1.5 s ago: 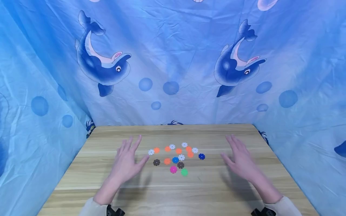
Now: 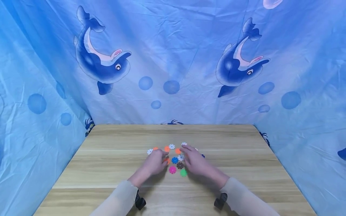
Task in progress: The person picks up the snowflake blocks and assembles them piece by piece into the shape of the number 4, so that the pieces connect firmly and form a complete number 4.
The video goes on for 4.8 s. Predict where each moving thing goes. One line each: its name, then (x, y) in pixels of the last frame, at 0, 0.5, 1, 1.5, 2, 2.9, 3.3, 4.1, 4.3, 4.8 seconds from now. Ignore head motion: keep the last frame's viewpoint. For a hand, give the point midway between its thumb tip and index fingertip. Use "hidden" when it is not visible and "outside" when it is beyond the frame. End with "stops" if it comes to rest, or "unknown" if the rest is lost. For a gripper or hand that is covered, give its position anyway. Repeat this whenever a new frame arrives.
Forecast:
orange snowflake block: (168, 161) (167, 162) (167, 161) (169, 160) (167, 158) (170, 143) (175, 142) stops
white snowflake block: (181, 158) (181, 158) (183, 158) (185, 159) (187, 160) (184, 144) (182, 143) stops
orange snowflake block: (178, 151) (178, 152) (180, 155) stops
left hand: (165, 159) (165, 164) (165, 164) (166, 163) (164, 158) (168, 144) (173, 143) (175, 145) stops
right hand: (179, 156) (177, 161) (178, 162) (180, 164) (181, 162) (181, 146) (180, 145) (178, 147) stops

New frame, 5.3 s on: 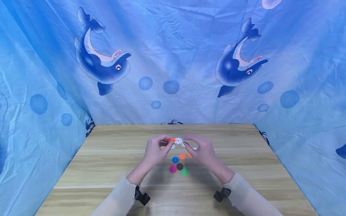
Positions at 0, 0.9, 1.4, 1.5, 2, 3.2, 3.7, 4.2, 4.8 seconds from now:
dark blue snowflake block: hidden hidden (200, 156) (200, 156) (202, 153) (191, 140) (191, 141) stops
left hand: (171, 143) (171, 143) (171, 145) (172, 145) (175, 145) (176, 143) stops
right hand: (181, 142) (189, 157) (197, 157) (198, 158) (198, 156) (188, 140) (188, 141) stops

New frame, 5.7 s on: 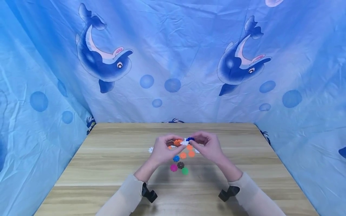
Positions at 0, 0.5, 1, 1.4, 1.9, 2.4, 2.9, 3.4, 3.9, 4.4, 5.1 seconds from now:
white snowflake block: (197, 151) (197, 151) (197, 151) (197, 151) (197, 151) (197, 151) (197, 152) (198, 154) (198, 152) (197, 142) (194, 137)
right hand: (187, 141) (187, 142) (190, 141) (195, 142) (197, 145) (194, 150) (193, 154) (192, 156) (193, 154) (194, 143) (193, 136)

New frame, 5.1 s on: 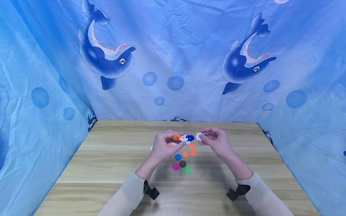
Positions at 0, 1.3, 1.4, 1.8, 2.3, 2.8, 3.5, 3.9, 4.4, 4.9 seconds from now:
dark blue snowflake block: (190, 138) (194, 135) (195, 135) (195, 134) (191, 132) stops
orange snowflake block: (194, 153) (194, 153) (194, 153) (194, 153) (194, 153) (193, 152) (195, 152) (201, 143) (207, 131) (207, 131)
left hand: (182, 139) (184, 138) (183, 138) (181, 138) (176, 136) stops
right hand: (197, 135) (196, 134) (197, 134) (200, 131) (193, 147) (189, 153) (192, 154) (197, 145) (205, 131) (205, 130)

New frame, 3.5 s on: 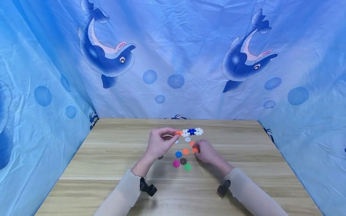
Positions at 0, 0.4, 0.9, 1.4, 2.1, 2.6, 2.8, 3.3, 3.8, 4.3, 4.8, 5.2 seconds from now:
orange snowflake block: (195, 151) (201, 141) (207, 129) (207, 130) (209, 130) (209, 129) (209, 128) (209, 130) (208, 130) (208, 129) (204, 125) (204, 124)
right hand: (192, 153) (197, 144) (204, 129) (205, 128) (205, 129) (205, 128) (205, 127) (205, 129) (205, 131) (204, 130) (199, 132) (185, 152)

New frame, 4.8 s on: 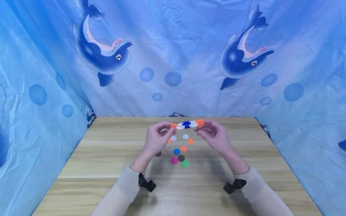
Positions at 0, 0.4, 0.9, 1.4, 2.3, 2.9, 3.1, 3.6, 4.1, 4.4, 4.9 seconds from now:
white snowflake block: (180, 126) (179, 125) (180, 127) (181, 127) (181, 125) (180, 127) (181, 128) (183, 131) stops
dark blue snowflake block: (187, 125) (186, 124) (187, 125) (188, 126) (188, 124) (187, 125) (188, 127) (189, 130) stops
white snowflake block: (193, 124) (193, 123) (194, 124) (195, 124) (194, 123) (193, 124) (194, 126) (196, 129) stops
orange snowflake block: (200, 123) (199, 121) (200, 122) (201, 123) (201, 121) (200, 122) (200, 124) (202, 127) (203, 129) stops
green snowflake block: (185, 164) (185, 164) (185, 164) (186, 163) (199, 142) (208, 126) (208, 125) (208, 128) (208, 129) stops
right hand: (195, 129) (182, 150) (179, 164) (180, 166) (194, 143) (206, 124) (205, 123) (205, 124) (204, 127) stops

